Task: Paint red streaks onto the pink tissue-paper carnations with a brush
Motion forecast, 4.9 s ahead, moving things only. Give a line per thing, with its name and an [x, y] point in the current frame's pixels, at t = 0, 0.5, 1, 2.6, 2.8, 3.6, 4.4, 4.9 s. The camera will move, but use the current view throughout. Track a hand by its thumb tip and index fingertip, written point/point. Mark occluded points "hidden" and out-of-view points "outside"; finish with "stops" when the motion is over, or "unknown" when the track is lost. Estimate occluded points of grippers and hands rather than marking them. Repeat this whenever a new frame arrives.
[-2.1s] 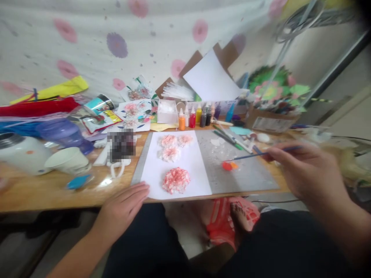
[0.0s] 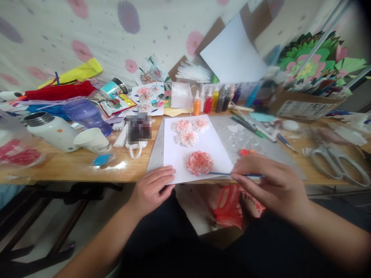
thin blue paintbrush: [234, 174] [236, 176] [232, 175] hidden [294, 147] [294, 148] [237, 179] [235, 180]

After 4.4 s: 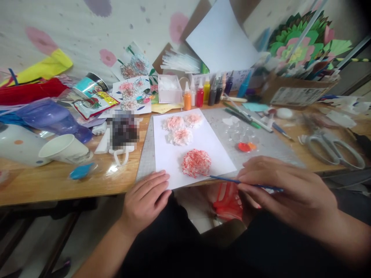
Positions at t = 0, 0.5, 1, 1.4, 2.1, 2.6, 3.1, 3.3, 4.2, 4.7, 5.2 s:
thin blue paintbrush: [241, 182] [239, 183] [236, 186] [238, 185] [241, 182] [238, 180] [245, 177] [249, 173] [250, 174] [243, 175] [309, 129]
right hand: [242, 185]/[244, 184] [239, 186]/[241, 186] [236, 189]/[236, 190] [237, 188]/[237, 189] [240, 184]/[241, 185] [241, 183]/[241, 184] [247, 179]/[248, 179] [249, 175]/[251, 176] [246, 177]/[248, 178] [245, 180]/[245, 180] [303, 130]/[305, 128]

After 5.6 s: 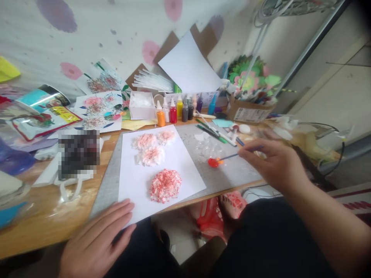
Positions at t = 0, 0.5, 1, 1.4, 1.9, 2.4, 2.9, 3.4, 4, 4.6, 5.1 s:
thin blue paintbrush: [237, 154] [237, 162] [207, 176] [206, 175] [209, 175] [207, 178] [217, 172] [237, 155] [211, 178] [207, 182] [207, 183]
right hand: [239, 150]/[243, 151] [238, 156]/[241, 159] [207, 175]/[211, 176] [207, 174]/[210, 174] [208, 174]/[211, 175] [205, 179]/[208, 179] [217, 169]/[220, 169] [236, 151]/[239, 153] [211, 177]/[214, 179] [206, 182]/[209, 183] [207, 183]/[210, 185]

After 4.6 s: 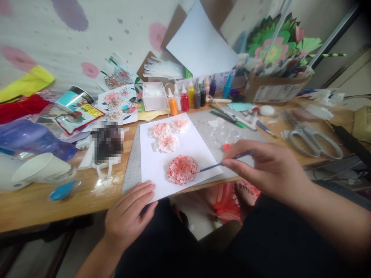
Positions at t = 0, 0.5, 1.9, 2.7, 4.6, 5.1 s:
thin blue paintbrush: [224, 163] [224, 164] [232, 152] [223, 154] [234, 125] [219, 133]
left hand: [154, 196]/[156, 195] [153, 196]/[156, 195] [154, 197]/[156, 195] [152, 196]/[155, 195] [143, 192]/[150, 187] [142, 193]/[150, 188]
right hand: [224, 163]/[227, 165] [224, 164]/[227, 166] [233, 151]/[235, 152] [224, 152]/[227, 154] [234, 123]/[233, 123] [219, 135]/[219, 131]

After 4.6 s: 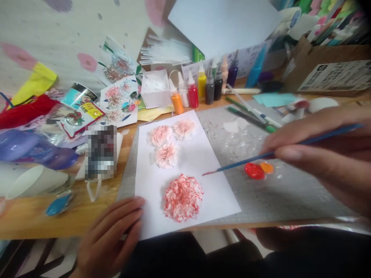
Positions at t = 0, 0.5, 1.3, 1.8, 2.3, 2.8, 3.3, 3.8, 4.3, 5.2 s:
thin blue paintbrush: [275, 151] [242, 159] [238, 158] [234, 163] [242, 160] [251, 161] [240, 161] [230, 161] [229, 161] [209, 174]
right hand: [276, 150]/[271, 146] [241, 164]/[242, 155] [233, 156]/[237, 162] [230, 162]/[239, 170] [229, 157]/[232, 155] [242, 160]/[246, 157] unknown

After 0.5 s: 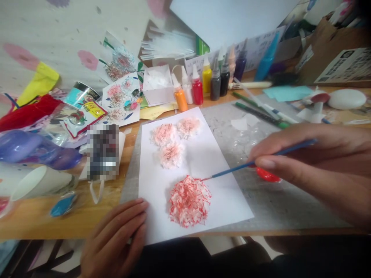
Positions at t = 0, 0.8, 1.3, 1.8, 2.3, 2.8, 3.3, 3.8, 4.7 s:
thin blue paintbrush: [257, 161] [253, 161] [250, 166] [258, 163] [270, 163] [256, 164] [244, 164] [243, 163] [222, 180]
right hand: [256, 167]/[257, 157] [248, 158]/[253, 164] [244, 165]/[255, 174] [244, 160]/[245, 157] [259, 162]/[263, 159] unknown

